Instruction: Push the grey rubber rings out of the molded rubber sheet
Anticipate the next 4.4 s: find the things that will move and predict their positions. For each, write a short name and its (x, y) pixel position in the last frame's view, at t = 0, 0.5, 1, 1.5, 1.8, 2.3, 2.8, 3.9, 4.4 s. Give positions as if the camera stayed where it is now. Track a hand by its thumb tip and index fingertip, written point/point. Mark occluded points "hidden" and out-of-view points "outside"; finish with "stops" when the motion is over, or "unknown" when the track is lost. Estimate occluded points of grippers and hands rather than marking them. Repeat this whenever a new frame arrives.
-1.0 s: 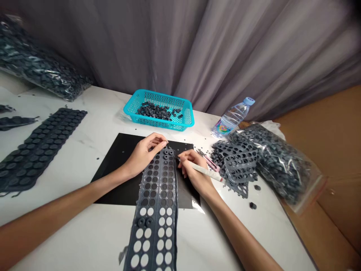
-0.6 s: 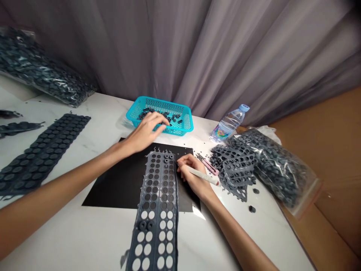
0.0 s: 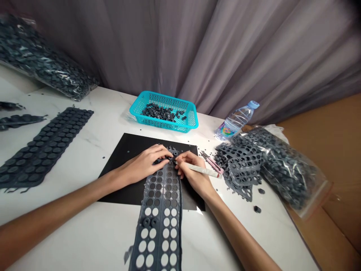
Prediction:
white pen-shaped craft knife: (200, 169) (199, 170) (192, 174) (203, 170) stops
grey rubber ring: (174, 154) (174, 154) (174, 153) (174, 152) (174, 152) (175, 161) (175, 163) (176, 163) hidden
left hand: (168, 160)/(173, 158) (168, 160)/(173, 158) (170, 158)/(173, 162) (165, 146)/(165, 147) (166, 150)/(170, 148) (172, 158)/(178, 158) (172, 160)/(177, 159) (173, 163)/(178, 163) (179, 104)/(180, 103)

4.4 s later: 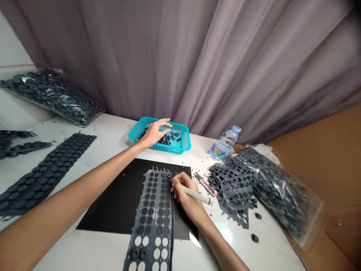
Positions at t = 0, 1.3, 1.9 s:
left hand: (173, 129)/(174, 128) (169, 176)/(173, 177) (169, 176)/(172, 178)

